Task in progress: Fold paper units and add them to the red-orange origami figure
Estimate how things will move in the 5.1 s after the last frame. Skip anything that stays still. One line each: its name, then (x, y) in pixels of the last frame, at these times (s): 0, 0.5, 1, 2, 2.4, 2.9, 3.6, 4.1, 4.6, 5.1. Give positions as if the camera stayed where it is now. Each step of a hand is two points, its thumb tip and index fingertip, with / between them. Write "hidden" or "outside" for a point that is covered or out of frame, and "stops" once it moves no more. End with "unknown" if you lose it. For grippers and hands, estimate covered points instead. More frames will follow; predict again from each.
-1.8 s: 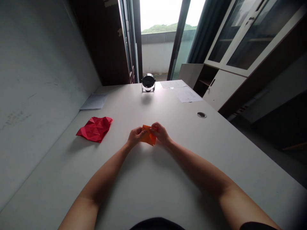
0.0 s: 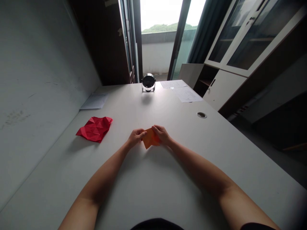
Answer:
orange origami paper: (150, 138) (146, 128) (148, 128) (141, 127) (143, 128) (147, 130) (147, 128) (147, 131) (145, 133) (144, 132)
left hand: (147, 132)/(147, 136) (140, 126)/(142, 128) (141, 126)/(143, 127) (136, 124)/(138, 124) (139, 125)/(141, 125) (143, 129)/(144, 130) (146, 131)/(146, 131) (146, 130)/(146, 130) (144, 128)/(144, 131) (142, 127)/(142, 130)
right hand: (153, 127)/(155, 132) (154, 127)/(149, 130) (149, 131)/(148, 134) (147, 135)/(148, 137) (150, 130)/(149, 131) (151, 128)/(150, 129) (151, 128)/(151, 128) (149, 130)/(149, 129) (148, 131)/(150, 133) (149, 130)/(152, 134)

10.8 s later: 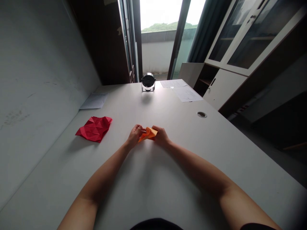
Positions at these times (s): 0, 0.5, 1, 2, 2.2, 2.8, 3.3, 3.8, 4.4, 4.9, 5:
left hand: (142, 126)/(142, 129) (149, 132)/(149, 128) (149, 131)/(146, 133) (151, 135)/(154, 131) (151, 135)/(155, 130) (145, 131)/(148, 126) (142, 131)/(145, 127) (145, 131)/(147, 128) (146, 132)/(143, 132) (146, 130)/(145, 130) (146, 130)/(146, 131)

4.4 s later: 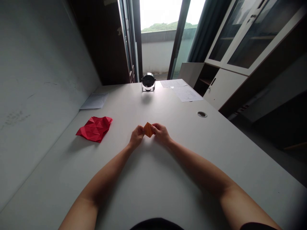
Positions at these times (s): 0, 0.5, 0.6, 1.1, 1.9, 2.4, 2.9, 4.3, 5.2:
orange origami paper: (148, 130) (147, 134) (147, 135) (146, 136) (148, 134) (146, 132) (145, 133) (150, 133) (149, 129)
left hand: (147, 132)/(143, 132) (146, 130)/(145, 130) (146, 130)/(146, 131) (146, 131)/(146, 132) (144, 130)/(144, 133) (141, 127)/(142, 131) (142, 127)/(142, 131) (146, 130)/(146, 131) (144, 129)/(145, 128)
right hand: (152, 127)/(151, 127) (149, 130)/(148, 132) (149, 131)/(148, 133) (149, 132)/(147, 134) (151, 128)/(153, 132) (152, 129)/(151, 126) (148, 134)/(147, 133) (150, 129)/(152, 132) (149, 130)/(150, 131)

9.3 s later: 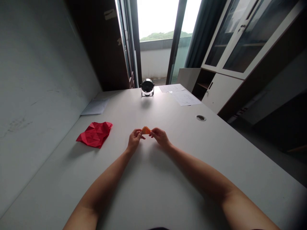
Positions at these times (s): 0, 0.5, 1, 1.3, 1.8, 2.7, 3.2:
orange origami paper: (146, 130) (147, 132) (147, 134) (146, 136) (145, 137) (148, 135) (147, 133)
left hand: (142, 132)/(143, 131) (144, 133)/(147, 131) (144, 134)/(146, 134) (145, 134)/(147, 135) (144, 134)/(146, 137) stops

